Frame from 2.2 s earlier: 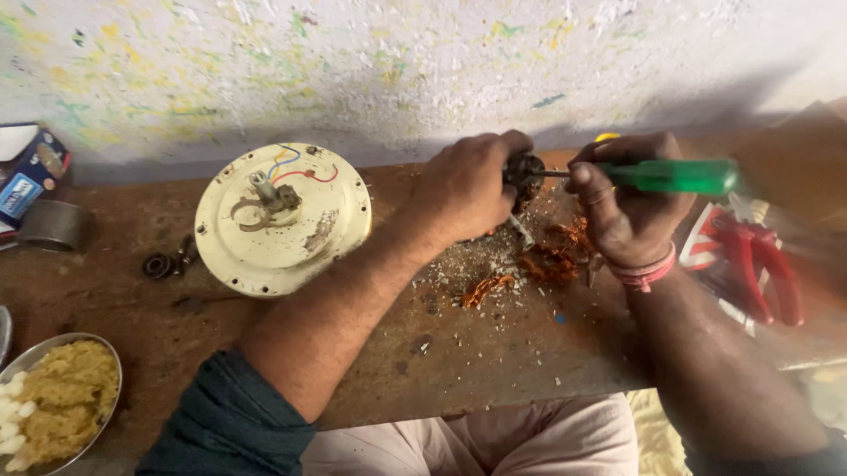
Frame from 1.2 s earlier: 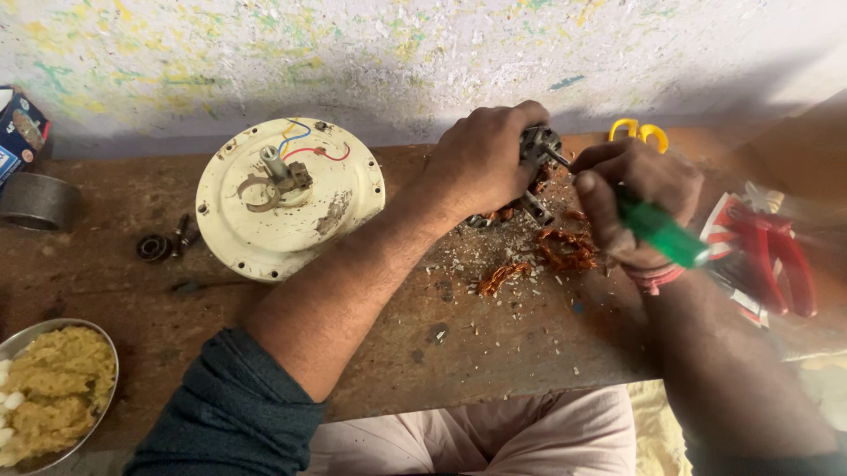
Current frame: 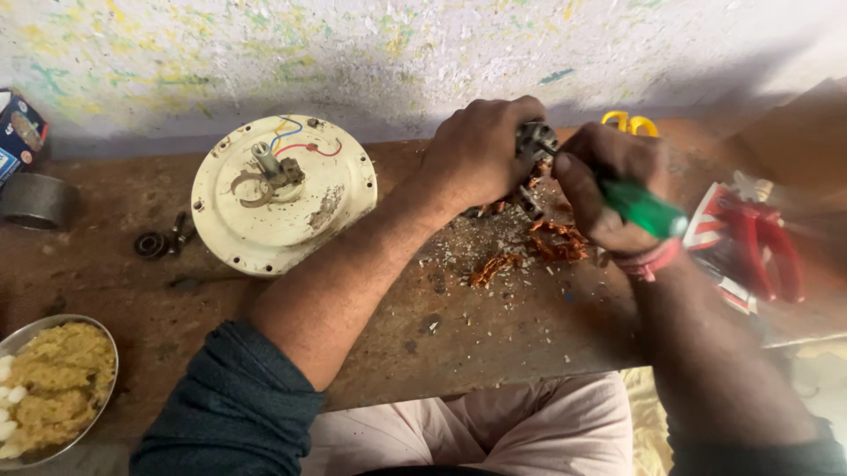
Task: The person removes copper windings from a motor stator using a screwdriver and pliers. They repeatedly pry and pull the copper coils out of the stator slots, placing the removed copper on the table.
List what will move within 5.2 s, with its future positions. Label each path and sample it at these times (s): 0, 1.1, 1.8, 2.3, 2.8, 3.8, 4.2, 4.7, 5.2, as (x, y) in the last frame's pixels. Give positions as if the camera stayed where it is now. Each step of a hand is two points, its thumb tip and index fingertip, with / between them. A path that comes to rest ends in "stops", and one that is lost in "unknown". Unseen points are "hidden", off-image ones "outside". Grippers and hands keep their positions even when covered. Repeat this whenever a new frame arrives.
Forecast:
green-handled screwdriver: (622, 197) (584, 226) (675, 151) (660, 162) (552, 236) (661, 167) (602, 204) (714, 129) (687, 170)
left hand: (525, 154)/(533, 135) (529, 154)/(549, 123) (525, 165)/(543, 129) (528, 155)/(543, 133) (537, 155)/(542, 135) (526, 164)/(541, 130) (523, 156)/(532, 126) (512, 162)/(527, 117) (516, 166)/(531, 118)
right hand: (565, 157)/(568, 177) (543, 182)/(555, 195) (607, 120)/(611, 159) (593, 124)/(594, 153) (519, 197)/(535, 198) (596, 138)/(599, 167) (550, 169)/(562, 187) (676, 103)/(653, 143) (638, 137)/(620, 165)

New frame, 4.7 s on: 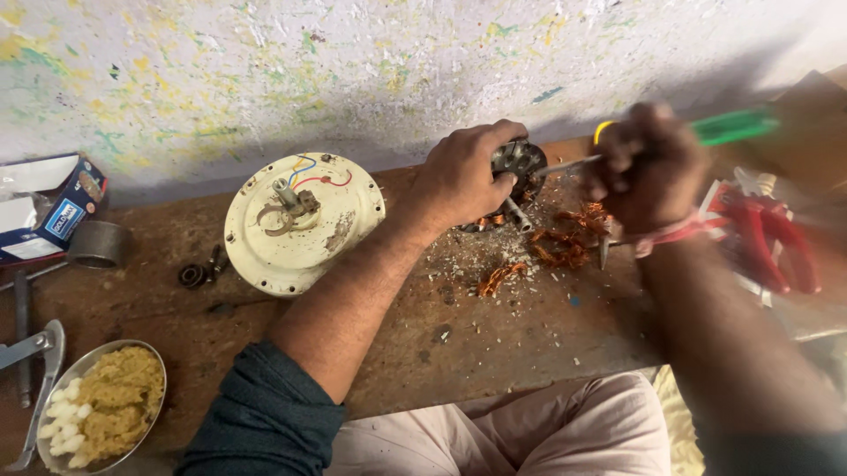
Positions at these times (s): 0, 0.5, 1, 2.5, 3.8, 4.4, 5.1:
green-handled screwdriver: (699, 132) (671, 174) (695, 138) (588, 213) (694, 122) (677, 139) (660, 139)
left hand: (512, 178)/(521, 136) (515, 182)/(525, 136) (520, 180)/(530, 140) (534, 173)/(533, 135) (527, 178)/(544, 135) (512, 180)/(525, 140) (512, 172)/(529, 181)
right hand: (659, 112)/(642, 150) (620, 147)/(609, 174) (641, 111)/(629, 142) (544, 174)/(564, 193) (627, 107)/(631, 136) (641, 102)/(627, 138) (624, 106)/(611, 139)

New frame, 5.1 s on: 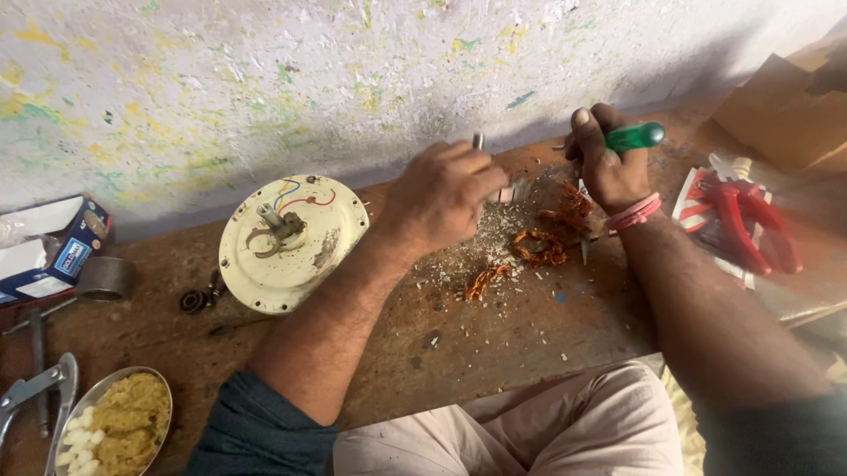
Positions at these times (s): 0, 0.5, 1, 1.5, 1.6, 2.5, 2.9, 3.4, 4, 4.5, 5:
green-handled screwdriver: (619, 139) (631, 137) (651, 135) (631, 160) (613, 174) (606, 163) (611, 145) (589, 167) (630, 138) (620, 148) (631, 133)
dark motor stator with shaft: (487, 189) (483, 175) (473, 173) (485, 172) (491, 173) (480, 172) (481, 171) stops
left hand: (481, 182)/(498, 189) (484, 184)/(457, 160) (480, 172)/(458, 162) (491, 181)/(473, 151) (491, 184)/(480, 152) (485, 179)/(466, 153) (485, 177)/(471, 156) (490, 178)/(478, 152) (488, 178)/(476, 158) stops
right hand: (580, 111)/(574, 143) (593, 105)/(583, 140) (610, 115)/(593, 147) (583, 136)/(572, 159) (566, 147)/(562, 172) (559, 140)/(557, 171) (567, 126)/(560, 156) (558, 136)/(544, 161) (580, 111)/(578, 144) (569, 127)/(569, 159) (580, 111)/(576, 141)

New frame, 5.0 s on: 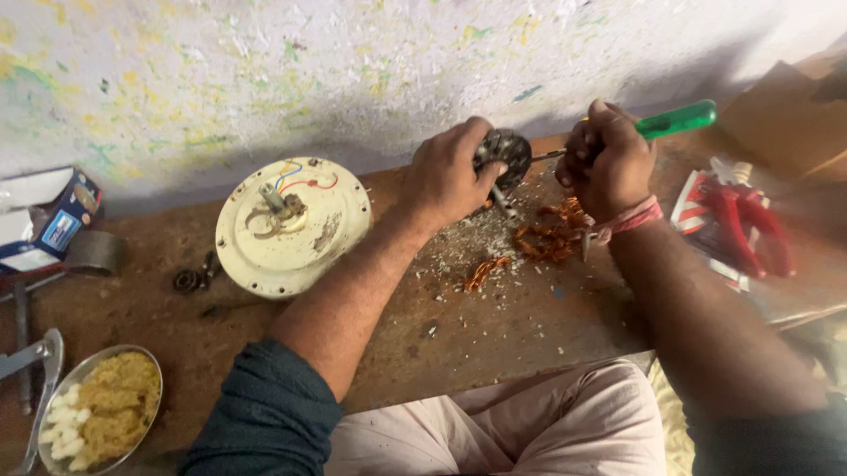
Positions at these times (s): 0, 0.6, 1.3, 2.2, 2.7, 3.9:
green-handled screwdriver: (648, 127) (649, 129) (598, 183) (587, 178) (618, 151) (695, 131)
left hand: (502, 167)/(490, 145) (498, 162)/(484, 141) (494, 169)/(482, 143) (496, 166)/(488, 144) (495, 166)/(485, 140) (487, 179)/(484, 138)
right hand: (599, 103)/(593, 133) (610, 104)/(598, 134) (560, 158)/(553, 182) (539, 174)/(543, 171) (574, 123)/(566, 159) (666, 89)/(639, 133)

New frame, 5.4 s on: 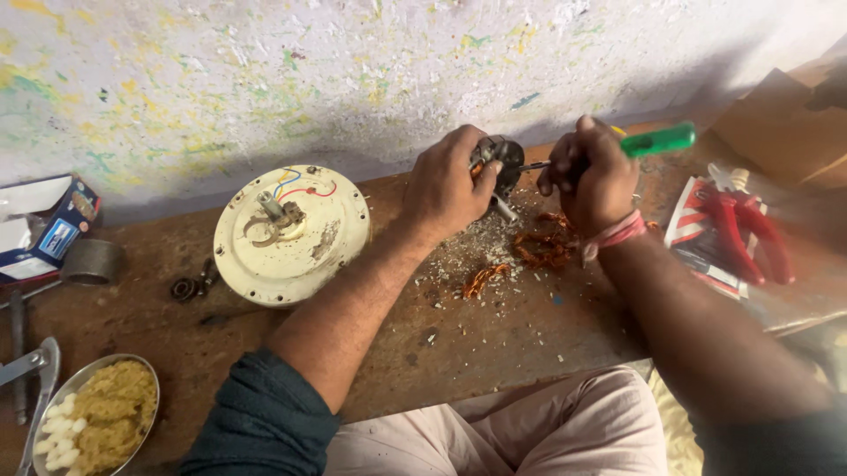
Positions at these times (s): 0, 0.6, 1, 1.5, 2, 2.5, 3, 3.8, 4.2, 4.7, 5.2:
green-handled screwdriver: (633, 145) (617, 171) (570, 206) (553, 219) (689, 145) (629, 177) (661, 138) (655, 135) (648, 138) (522, 212) (664, 140)
left hand: (498, 166)/(484, 151) (490, 156)/(480, 142) (497, 160)/(485, 147) (497, 162)/(483, 153) (497, 162)/(483, 146) (501, 166)/(487, 148) (504, 169)/(495, 149) (512, 166)/(502, 155) (512, 171)/(501, 148) (514, 167)/(506, 152) (501, 167)/(491, 150)
right hand: (590, 115)/(579, 144) (573, 147)/(557, 177) (521, 170)/(540, 193) (513, 189)/(524, 195) (654, 106)/(627, 140) (585, 149)/(582, 176) (620, 105)/(607, 137) (607, 109)/(601, 150) (598, 109)/(594, 153) (504, 187)/(524, 194) (651, 102)/(617, 141)

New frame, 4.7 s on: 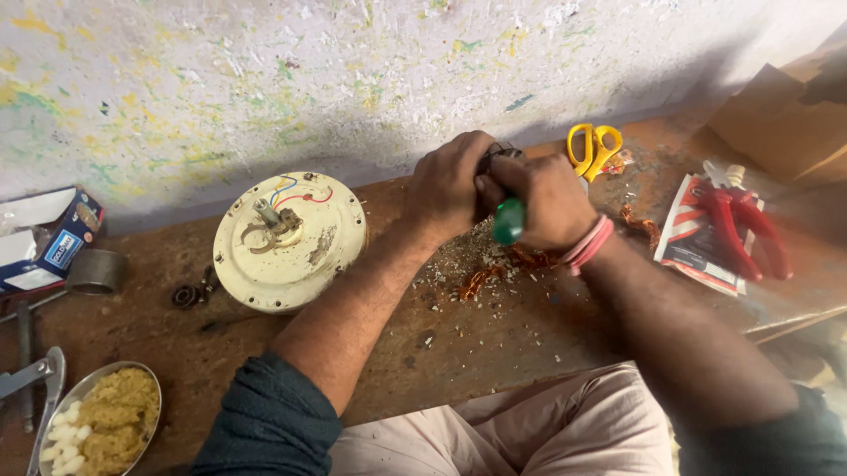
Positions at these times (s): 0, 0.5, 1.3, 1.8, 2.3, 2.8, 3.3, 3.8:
green-handled screwdriver: (510, 213) (644, 141) (531, 225) (646, 153) (565, 197) (612, 172) (598, 180) (570, 190)
dark motor stator with shaft: (495, 161) (492, 174) (481, 165) (493, 171) (487, 168) (482, 170) (479, 168) (491, 168)
left hand: (501, 170)/(493, 156) (489, 170)/(478, 154) (495, 173)/(478, 159) (490, 168)/(477, 153) (483, 183)/(479, 138) (481, 176)/(474, 142) (479, 157)/(476, 128) (495, 161)/(481, 155)
right hand: (492, 189)/(511, 196) (630, 105)/(600, 143) (496, 193)/(517, 204) (617, 117)/(596, 148) (516, 165)/(527, 187) (576, 136)/(566, 167) (556, 153)/(554, 181) (525, 156)/(531, 185)

